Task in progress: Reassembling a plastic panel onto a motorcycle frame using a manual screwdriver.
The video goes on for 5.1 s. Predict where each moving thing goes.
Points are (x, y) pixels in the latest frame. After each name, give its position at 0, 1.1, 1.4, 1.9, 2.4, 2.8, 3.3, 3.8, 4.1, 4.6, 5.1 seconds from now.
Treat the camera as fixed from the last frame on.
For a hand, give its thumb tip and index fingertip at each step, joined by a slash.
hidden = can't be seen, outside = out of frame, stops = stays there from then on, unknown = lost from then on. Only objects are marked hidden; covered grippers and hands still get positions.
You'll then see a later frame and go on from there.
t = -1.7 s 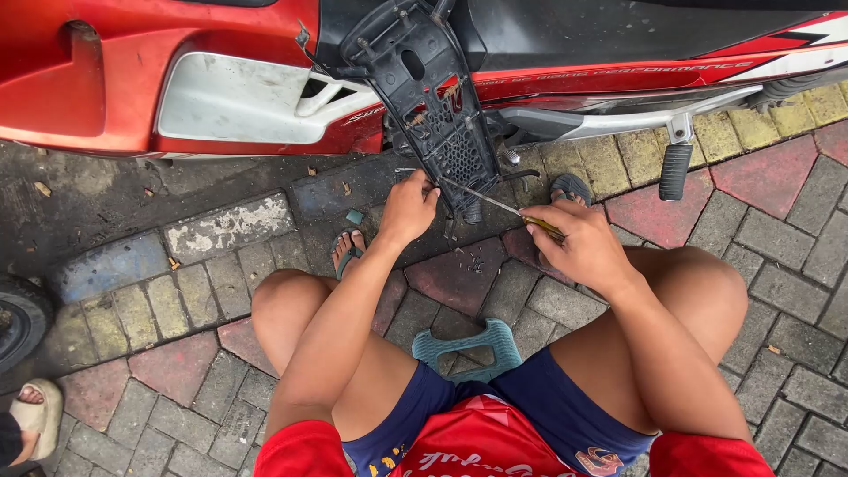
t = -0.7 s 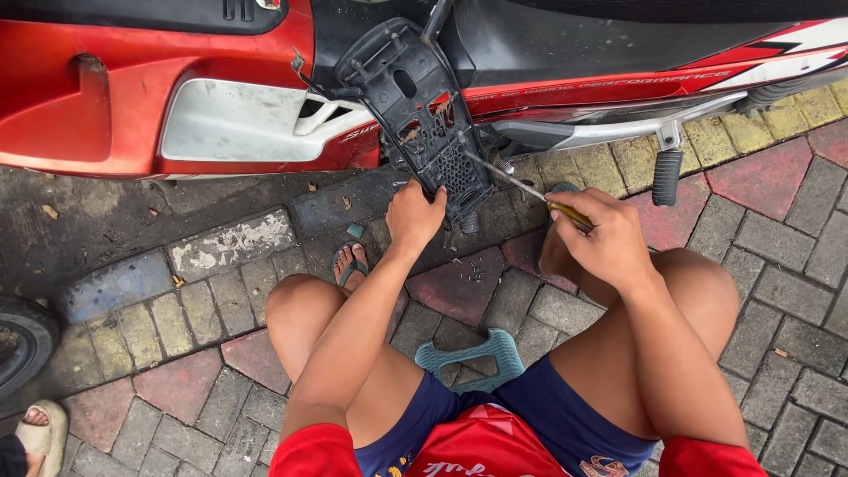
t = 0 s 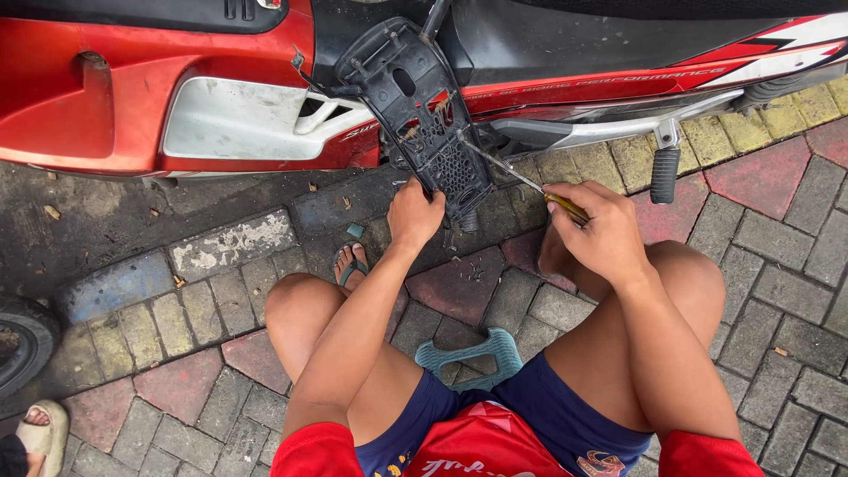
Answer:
yellow-handled screwdriver: (533, 187) (530, 183) (529, 185) (528, 186) (529, 185) (531, 181) (526, 177) (534, 168) (536, 162) (531, 165) (533, 177)
left hand: (437, 196)/(429, 198) (408, 162)/(401, 157) (407, 161)/(402, 158) (407, 162)/(402, 160) (405, 162)/(402, 159) (403, 161)/(400, 154) (404, 162)/(405, 149) stops
right hand: (557, 206)/(544, 190) (548, 203)/(542, 186) (550, 203)/(544, 186) (548, 205)/(542, 190) (552, 207)/(545, 192) (553, 185)/(557, 173) (544, 186)/(542, 174) (582, 151)/(583, 149) (637, 122)/(615, 140) (644, 140)/(598, 162) (616, 164)/(596, 163)

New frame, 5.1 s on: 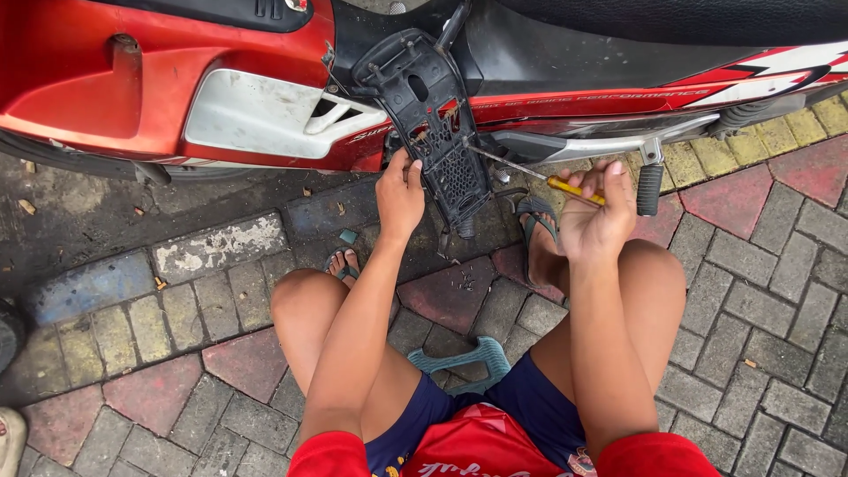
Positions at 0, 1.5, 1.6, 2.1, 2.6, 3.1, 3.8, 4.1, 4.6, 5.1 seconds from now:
right hand: (618, 167)/(600, 165) (577, 187)/(577, 176) (573, 188)/(575, 177) (550, 196)/(562, 173) (551, 200)/(561, 174) (564, 187)/(568, 171) (561, 195)/(559, 177) (573, 179)/(575, 163) (567, 187)/(578, 170) (561, 191)/(572, 176)

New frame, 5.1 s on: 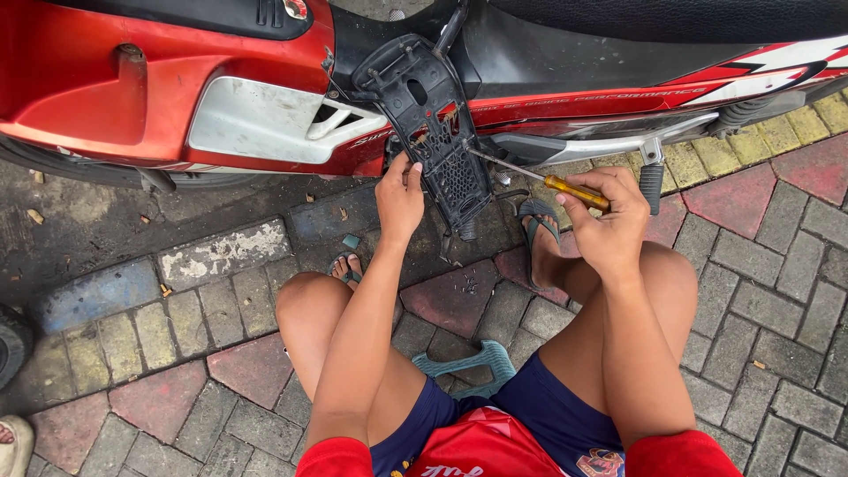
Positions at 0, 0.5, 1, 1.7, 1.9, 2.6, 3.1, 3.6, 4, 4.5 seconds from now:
yellow-handled screwdriver: (541, 179) (541, 180) (540, 180) (543, 179) (542, 181) (544, 181) (565, 181) (566, 189) (562, 182) (557, 176)
left hand: (415, 165)/(413, 151) (415, 166)/(412, 150) (415, 166)/(412, 151) (415, 166)/(412, 151) (416, 166)/(413, 152) (415, 168)/(396, 138) (468, 151)/(472, 143) stops
right hand: (560, 191)/(571, 176) (572, 184)/(574, 169) (561, 195)/(575, 167) (569, 194)/(577, 174) (566, 197)/(573, 182) (571, 193)/(584, 173) (575, 187)/(597, 167) (580, 197)/(586, 183) (595, 181)/(597, 163) (578, 187)/(582, 168)

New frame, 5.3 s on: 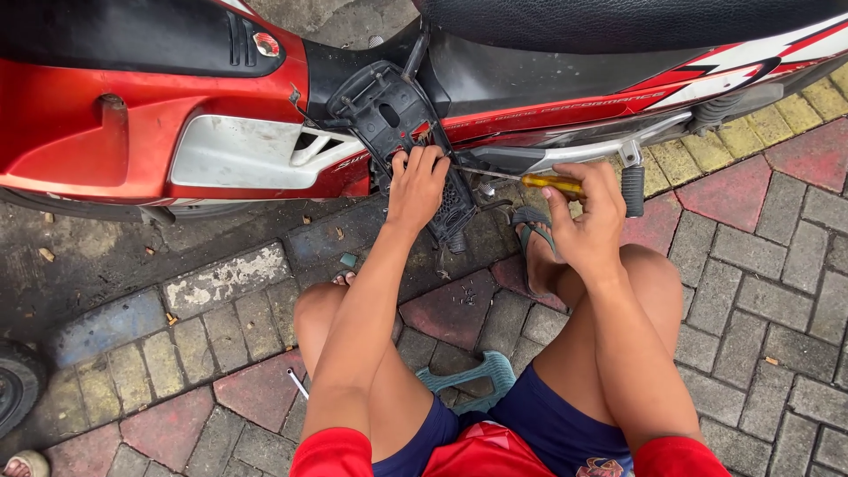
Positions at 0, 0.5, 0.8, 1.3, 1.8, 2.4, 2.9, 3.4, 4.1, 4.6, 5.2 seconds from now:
yellow-handled screwdriver: (521, 179) (518, 184) (518, 184) (522, 189) (523, 188) (525, 193) (569, 184) (537, 193) (535, 192) (540, 191) (576, 170)
left hand: (442, 161)/(443, 162) (440, 167)/(443, 163) (442, 165)/(447, 164) (446, 166)/(444, 164) (446, 166)/(446, 164) (449, 164)/(445, 165) (454, 167)/(442, 168) (454, 167)/(443, 168) (453, 167)/(442, 167) (457, 160)/(445, 170) (417, 183)/(417, 179)
right hand: (552, 184)/(559, 164) (553, 183)/(555, 162) (540, 198)/(547, 168) (548, 202)/(551, 175) (551, 196)/(556, 178) (548, 201)/(558, 181) (605, 194)/(617, 181) (563, 201)/(574, 189) (560, 199)/(570, 188) (566, 198)/(576, 187) (621, 181)/(630, 176)

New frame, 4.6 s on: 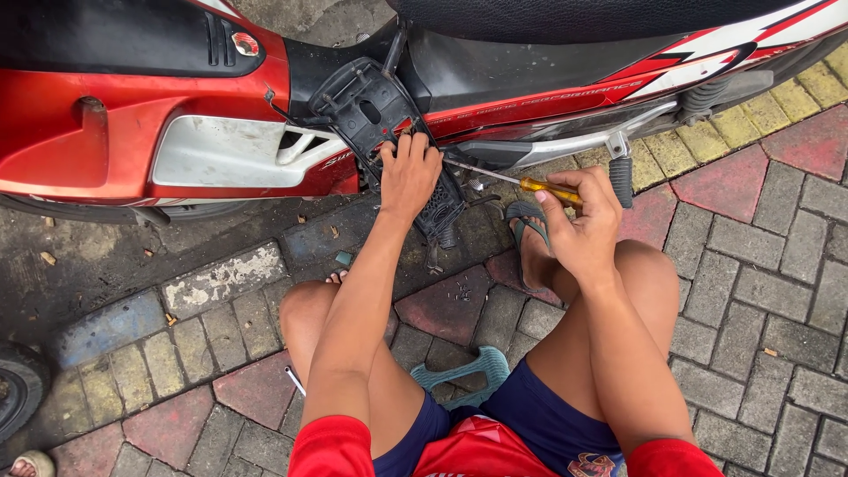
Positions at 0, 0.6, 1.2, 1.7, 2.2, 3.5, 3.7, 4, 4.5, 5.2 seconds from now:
yellow-handled screwdriver: (517, 182) (555, 160) (533, 179) (509, 176) (535, 169) (514, 194) (519, 196) (528, 197) (507, 180) (490, 174)
left hand: (441, 154)/(428, 164) (397, 177)/(398, 174) (371, 230)/(375, 220) (386, 216)/(388, 199) (467, 284)/(470, 292) (441, 316)/(440, 316) (443, 319)/(444, 318) (431, 315)/(432, 316) (323, 206)/(326, 206) (392, 163)/(377, 157)
right hand: (543, 188)/(552, 177) (599, 170)/(608, 165) (571, 184)/(583, 178) (539, 180)/(550, 171) (566, 172)/(576, 169) (544, 198)/(556, 190) (548, 200)/(560, 193) (557, 202)/(570, 194) (529, 188)/(536, 177) (520, 184)/(526, 171)

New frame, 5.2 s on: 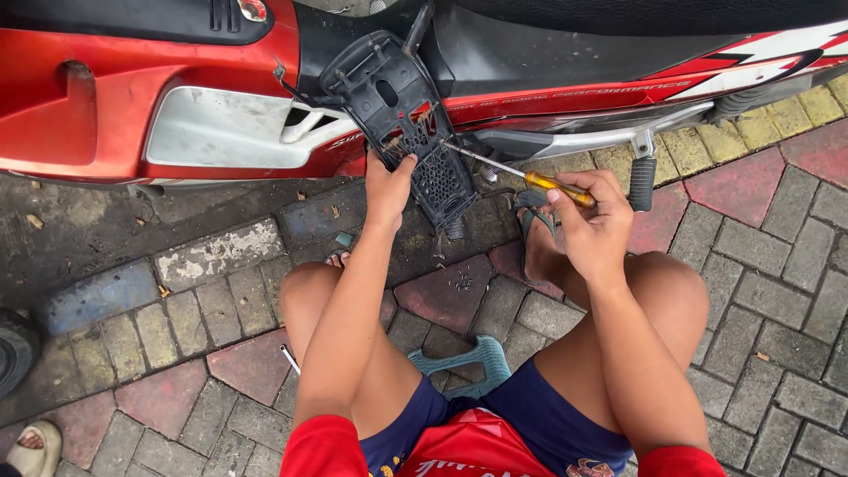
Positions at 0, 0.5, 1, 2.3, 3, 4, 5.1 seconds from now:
left hand: (411, 152)/(395, 144) (411, 152)/(409, 147) (411, 153)/(409, 150) (416, 159)/(411, 154) stops
right hand: (554, 189)/(562, 175) (536, 190)/(546, 176) (535, 188)/(533, 176) (538, 177)/(547, 161) (531, 187)/(532, 172) (553, 173)/(544, 164) (535, 185)/(542, 169)

